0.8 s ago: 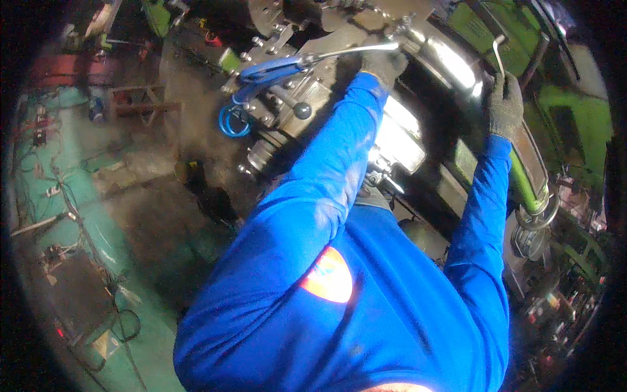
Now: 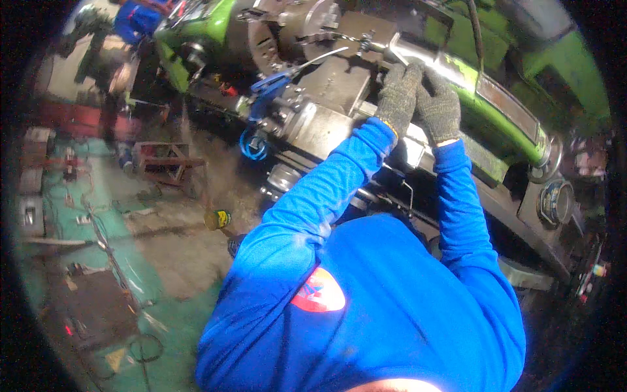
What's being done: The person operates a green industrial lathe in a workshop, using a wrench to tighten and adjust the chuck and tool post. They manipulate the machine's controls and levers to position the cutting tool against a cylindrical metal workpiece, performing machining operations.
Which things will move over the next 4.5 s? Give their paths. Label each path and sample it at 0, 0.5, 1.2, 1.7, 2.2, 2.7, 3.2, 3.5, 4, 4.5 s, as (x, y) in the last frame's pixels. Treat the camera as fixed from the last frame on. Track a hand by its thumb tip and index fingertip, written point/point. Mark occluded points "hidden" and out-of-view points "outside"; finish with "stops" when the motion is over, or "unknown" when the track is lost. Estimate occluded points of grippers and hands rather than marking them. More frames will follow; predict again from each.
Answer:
small metal tailstock locking lever: (447, 39) (447, 39) (447, 39) (447, 39) (447, 39) (454, 38) (436, 49) stops
left hand: (417, 71)/(416, 73) (118, 107)/(122, 95) (264, 141)/(256, 138) (217, 129)/(229, 113) (333, 180)/(327, 148) (354, 85)/(352, 68) (350, 54)/(356, 67) (365, 67)/(359, 64) (359, 58)/(365, 68) (364, 70)/(356, 68)
right hand: (415, 79)/(418, 65) (115, 308)/(96, 282) (185, 191)/(176, 182) (185, 208)/(171, 199) (334, 175)/(332, 164) (451, 54)/(454, 51) (441, 56)/(443, 52) (443, 57)/(449, 60) stops

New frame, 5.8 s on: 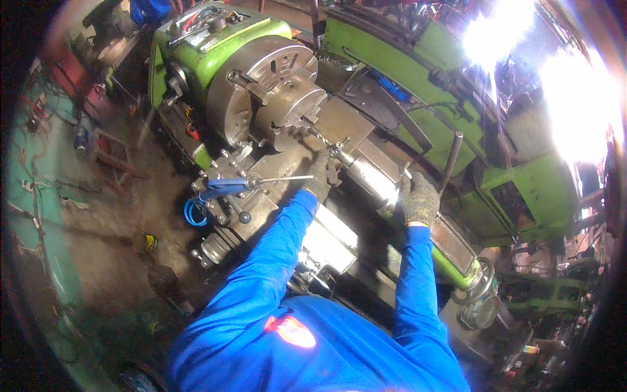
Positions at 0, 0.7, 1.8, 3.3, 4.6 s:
left hand: (328, 153)/(334, 158) (333, 165)/(328, 164) (296, 230)/(292, 219) stops
right hand: (407, 179)/(414, 177) (406, 178)/(413, 170) (352, 132)/(353, 138) (349, 132)/(352, 139) (353, 136)/(352, 139)

